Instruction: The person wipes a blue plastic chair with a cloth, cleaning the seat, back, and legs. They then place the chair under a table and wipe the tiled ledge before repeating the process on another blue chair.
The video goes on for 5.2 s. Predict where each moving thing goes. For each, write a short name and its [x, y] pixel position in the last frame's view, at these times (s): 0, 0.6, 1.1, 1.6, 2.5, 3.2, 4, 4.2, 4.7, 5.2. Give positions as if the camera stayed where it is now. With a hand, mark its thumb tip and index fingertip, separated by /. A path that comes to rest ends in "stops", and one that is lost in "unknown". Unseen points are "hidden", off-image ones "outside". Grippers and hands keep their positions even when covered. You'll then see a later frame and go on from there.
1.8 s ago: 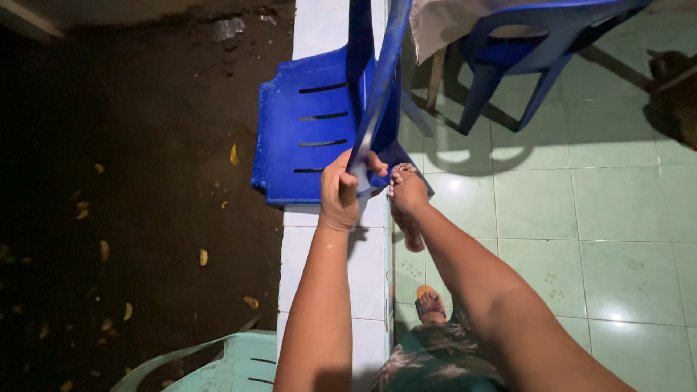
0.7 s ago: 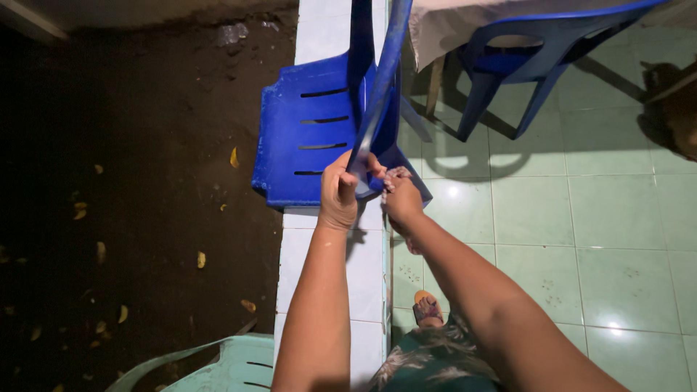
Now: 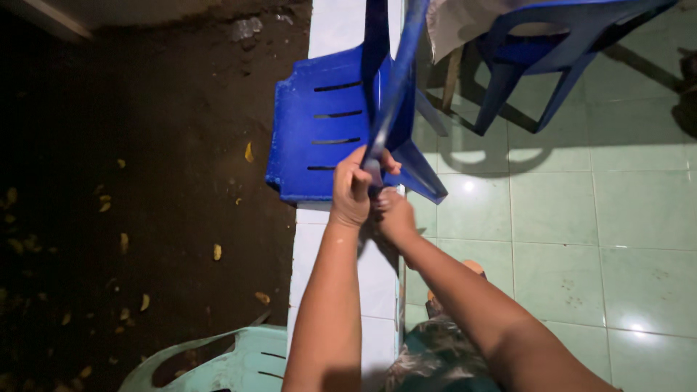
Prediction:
blue plastic chair: [352, 122] [351, 120] [350, 120] [348, 122] [374, 140] [402, 159] outside outside outside outside
red and white checkered cloth: [384, 199] [405, 183] [402, 194] [398, 184] [440, 166] [508, 184] outside outside outside outside
left hand: [358, 180]/[388, 162] [360, 186]/[388, 170] [354, 188]/[386, 166] [354, 183]/[378, 162] [370, 186]/[397, 179] [388, 209]/[394, 196] outside outside [659, 242]/[618, 210] [544, 216]/[532, 197]
right hand: [384, 202]/[382, 199] [401, 171]/[404, 175] [401, 167]/[400, 171] [402, 155]/[397, 154] [472, 116]/[438, 119] [593, 92]/[509, 100] unknown

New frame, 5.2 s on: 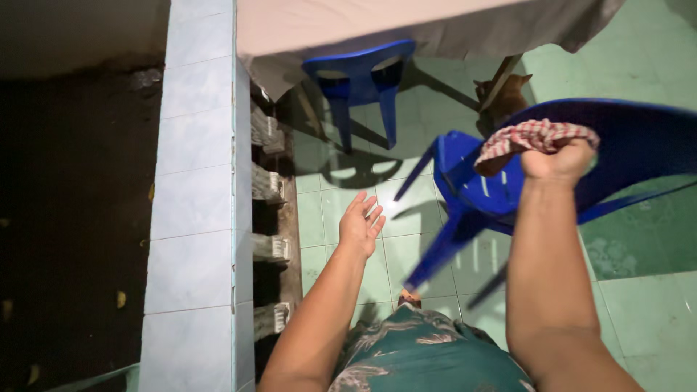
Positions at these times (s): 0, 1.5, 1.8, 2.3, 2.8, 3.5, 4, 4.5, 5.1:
blue plastic chair: [512, 196] [422, 170] [425, 166] [439, 169] [466, 141] [470, 82] [468, 81] [468, 68] [495, 37]
blue plastic chair: [362, 85] [362, 85] [362, 85] [362, 85] [362, 85] [362, 85] [354, 88] [338, 111] [354, 73]
red and white checkered cloth: [528, 139] [402, 152] [384, 164] [442, 141] [477, 113] [466, 106] [449, 119] [450, 84] hidden
left hand: [364, 204]/[364, 193] [373, 159]/[373, 134] [351, 153]/[341, 142] [379, 135]/[364, 151] [418, 126]/[423, 128] [419, 101]/[380, 105] [375, 103]/[363, 99] [348, 121]/[342, 118] outside
right hand: [565, 132]/[566, 144] [417, 150]/[406, 144] [383, 184]/[384, 176] [457, 166]/[454, 143] [500, 122]/[490, 113] [490, 112]/[472, 99] [469, 127]/[455, 116] [475, 93]/[463, 90] [452, 66]/[445, 60]

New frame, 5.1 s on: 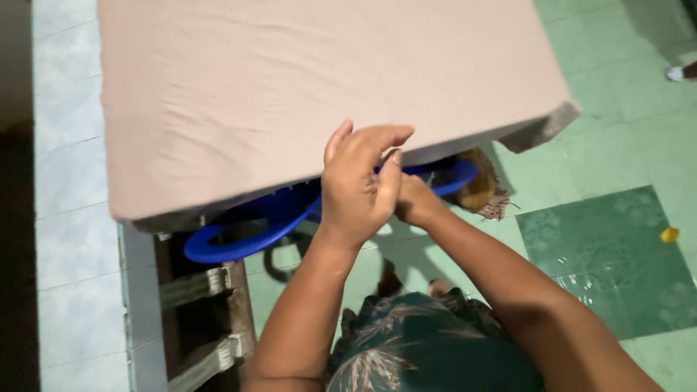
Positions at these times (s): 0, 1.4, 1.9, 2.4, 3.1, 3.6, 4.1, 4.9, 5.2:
blue plastic chair: [425, 176] [407, 190] [407, 190] [407, 190] [407, 190] [390, 196] [382, 188] [352, 246] [352, 246]
blue plastic chair: [261, 223] [261, 223] [261, 223] [261, 223] [261, 223] [261, 223] [261, 223] [215, 258] [222, 265]
red and white checkered cloth: hidden [510, 91] [542, 88] [548, 89] [512, 107] [410, 210] [429, 170] [255, 257] [255, 268]
table with pink tablecloth: [321, 87] [321, 87] [323, 68] [326, 69] [304, 94] [315, 98] stops
left hand: [391, 162]/[398, 141] [339, 143]/[311, 137] [301, 177]/[291, 201] [305, 173]/[293, 197] [347, 192]/[319, 182] [342, 204]/[313, 205] [347, 220]/[313, 223] [235, 284]/[209, 285] [222, 274]/[201, 285]
right hand: [381, 194]/[375, 183] [487, 107]/[528, 83] [527, 96]/[556, 89] [532, 94]/[563, 90] [512, 118]/[523, 104] [432, 225]/[418, 203] [446, 167]/[437, 158] [276, 262]/[267, 247] [272, 265]/[265, 254]

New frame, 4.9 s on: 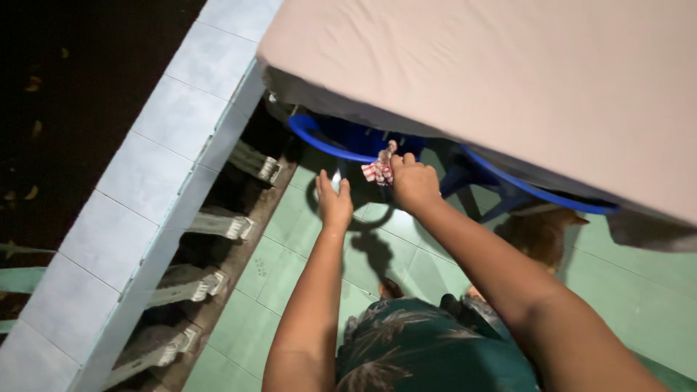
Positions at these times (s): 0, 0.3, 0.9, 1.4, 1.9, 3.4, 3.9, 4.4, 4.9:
blue plastic chair: [365, 144] [360, 154] [370, 139] [379, 124] stops
red and white checkered cloth: [381, 167] [370, 177] [403, 154] [337, 134] [298, 125] [275, 82] [289, 74] [336, 114] [304, 98]
table with pink tablecloth: [512, 76] [512, 76] [512, 76] [512, 76] [512, 76] [512, 76] [512, 76] [472, 63] [457, 52]
left hand: [345, 180]/[322, 170] [338, 167]/[312, 167] [365, 155]/[345, 142] [299, 164]/[295, 157] [260, 156]/[248, 138] [269, 124]/[258, 106] [271, 124]/[258, 104] [267, 120]/[256, 100] [267, 119]/[257, 101]
right hand: [397, 181]/[396, 164] [387, 182]/[385, 171] [412, 154]/[410, 140] [324, 131]/[340, 139] [298, 122]/[303, 119] [265, 90]/[274, 71] [282, 81]/[289, 64] [298, 94]/[312, 77] [301, 110]/[315, 101]

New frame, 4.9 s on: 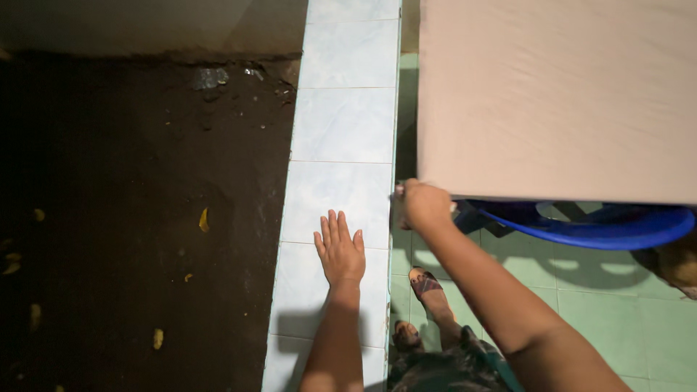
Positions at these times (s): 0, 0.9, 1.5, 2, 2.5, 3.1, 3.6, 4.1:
blue plastic chair: [583, 226] [583, 219] [541, 245] [503, 268] [504, 303] [483, 312] [490, 311] [469, 289]
red and white checkered cloth: [401, 196] [531, 225] [470, 259] [468, 333] [434, 343] [430, 358] [487, 379] outside
table with pink tablecloth: [566, 98] [542, 181] stops
left hand: [359, 232]/[339, 212] [383, 245]/[369, 221] [452, 255]/[438, 248] [426, 297]/[432, 298] [412, 322]/[410, 317] [399, 309]/[410, 314] [401, 309]/[405, 308] [395, 309]/[399, 305]
right hand: [404, 211]/[414, 195] [501, 215]/[509, 209] [473, 272]/[472, 262] [434, 333]/[434, 316] [425, 367]/[426, 347] [442, 377]/[434, 356] outside/[493, 367] outside/[537, 380]

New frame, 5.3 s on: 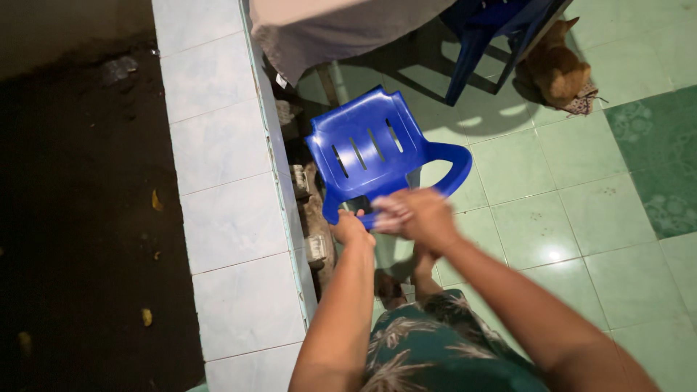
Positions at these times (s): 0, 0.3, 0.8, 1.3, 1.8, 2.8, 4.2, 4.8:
blue plastic chair: [379, 163] [376, 168] [373, 168] [370, 185] [400, 213] [383, 195] [347, 130] [252, 139]
red and white checkered cloth: [390, 215] [409, 206] [429, 203] [394, 233] [403, 304] [391, 154] [540, 187] hidden
left hand: [341, 211]/[340, 207] [337, 216]/[335, 212] [337, 215]/[330, 210] [311, 220]/[305, 214] [299, 226]/[293, 222] [403, 211]/[374, 197] [155, 143]/[133, 130] outside
right hand: [389, 227]/[393, 202] [420, 205]/[417, 194] [439, 201]/[420, 193] [391, 238]/[388, 222] [377, 272]/[382, 265] [381, 113]/[369, 122] [523, 77]/[508, 79] [477, 40]/[455, 42]

